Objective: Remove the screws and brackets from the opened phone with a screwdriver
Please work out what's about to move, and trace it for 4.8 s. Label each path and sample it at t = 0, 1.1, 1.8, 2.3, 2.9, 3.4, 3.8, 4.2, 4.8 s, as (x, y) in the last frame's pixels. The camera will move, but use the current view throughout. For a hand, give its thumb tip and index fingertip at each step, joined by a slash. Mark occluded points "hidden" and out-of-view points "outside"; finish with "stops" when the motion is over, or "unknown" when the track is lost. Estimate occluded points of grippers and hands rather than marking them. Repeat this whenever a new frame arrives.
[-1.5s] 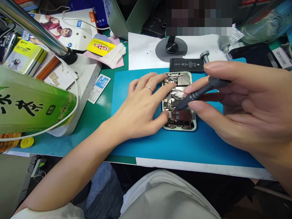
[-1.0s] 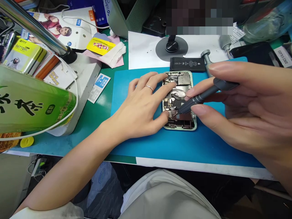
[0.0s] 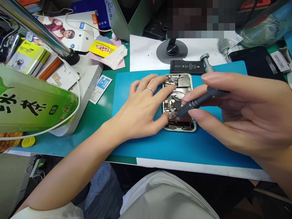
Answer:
dark gray precision screwdriver: (198, 102) (240, 73) (240, 73) (239, 73) (243, 69) (243, 66) (243, 66) (241, 68) (244, 69)
left hand: (166, 113)/(175, 88) (178, 111)/(174, 113) (176, 108)/(174, 112) (179, 110)/(175, 112) (177, 105)/(175, 110) (176, 102)/(175, 106) (177, 103)/(176, 107) (178, 104)/(181, 107) (179, 102)/(186, 109)

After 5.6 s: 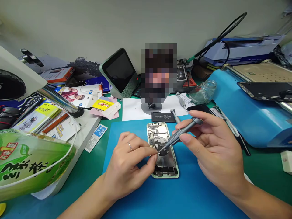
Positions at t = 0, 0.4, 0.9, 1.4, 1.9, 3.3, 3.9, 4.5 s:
dark gray precision screwdriver: (179, 134) (179, 134) (177, 133) (176, 133) (178, 132) (165, 148) (162, 151) (162, 151)
left hand: (153, 150)/(158, 155) (153, 149)/(157, 155) (153, 150)/(156, 155) (151, 152)/(154, 150) (147, 151)/(150, 128) (152, 154)/(151, 131) stops
right hand: (180, 131)/(188, 113) (180, 131)/(188, 113) (179, 127)/(186, 112) (179, 127)/(186, 112) (180, 129)/(188, 110) (164, 152)/(163, 131) (163, 158)/(158, 136) (163, 159)/(157, 138)

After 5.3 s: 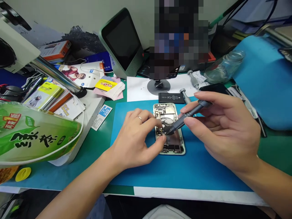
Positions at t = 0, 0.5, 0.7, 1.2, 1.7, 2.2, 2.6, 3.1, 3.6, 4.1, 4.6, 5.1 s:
dark gray precision screwdriver: (186, 117) (192, 118) (193, 116) (194, 111) (194, 111) (193, 111) (195, 111) (196, 111) (195, 111) (195, 111) (188, 115) (180, 120)
left hand: (163, 133)/(161, 128) (167, 134)/(167, 136) (167, 134)/(169, 134) (167, 131)/(170, 131) (167, 132)/(170, 131) (166, 132)/(170, 131) (167, 132)/(170, 132) (166, 131)/(169, 131) (168, 133)/(169, 129) (160, 132)/(166, 122) (159, 129)/(160, 109) (154, 125)/(158, 109)
right hand: (184, 118)/(192, 94) (192, 119)/(203, 93) (195, 115)/(207, 91) (197, 104)/(204, 85) (199, 102)/(206, 84) (198, 104)/(206, 84) (198, 104)/(208, 84) (197, 106)/(209, 86) (199, 104)/(211, 84) (200, 105)/(213, 83) (189, 109)/(196, 89) (178, 115)/(181, 97)

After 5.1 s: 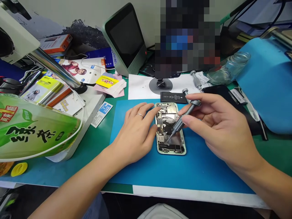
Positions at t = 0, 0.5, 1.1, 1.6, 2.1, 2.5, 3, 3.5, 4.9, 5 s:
dark gray precision screwdriver: (182, 120) (179, 122) (175, 122) (175, 123) (179, 130) (184, 138) (180, 137) (174, 139) (180, 136) (178, 137)
left hand: (156, 124)/(160, 108) (161, 132)/(162, 110) (160, 132)/(161, 112) (159, 132)/(161, 112) stops
right hand: (181, 115)/(185, 96) (175, 119)/(179, 101) (172, 121)/(174, 102) (172, 122)/(174, 103) (176, 132)/(179, 108) (175, 142)/(173, 134) (175, 138)/(172, 131) (172, 140)/(168, 128) (174, 142)/(169, 131) (175, 142)/(171, 134)

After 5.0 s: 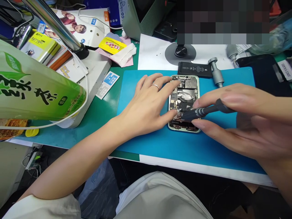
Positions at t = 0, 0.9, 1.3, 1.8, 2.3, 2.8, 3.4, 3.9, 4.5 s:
dark gray precision screwdriver: (205, 111) (199, 112) (199, 111) (198, 111) (197, 113) (198, 110) (199, 113) (204, 109) (210, 102)
right hand: (196, 119)/(199, 106) (193, 120)/(204, 102) (194, 120)/(220, 100) (196, 122)/(215, 102) (196, 121)/(214, 103) (196, 119)/(222, 95) (194, 119)/(212, 96) unknown

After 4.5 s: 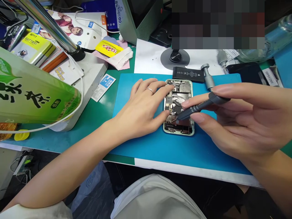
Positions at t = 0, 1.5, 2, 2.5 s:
dark gray precision screwdriver: (199, 108) (190, 116) (190, 117) (191, 119)
right hand: (189, 111)/(205, 77) (184, 120)/(185, 101) unknown

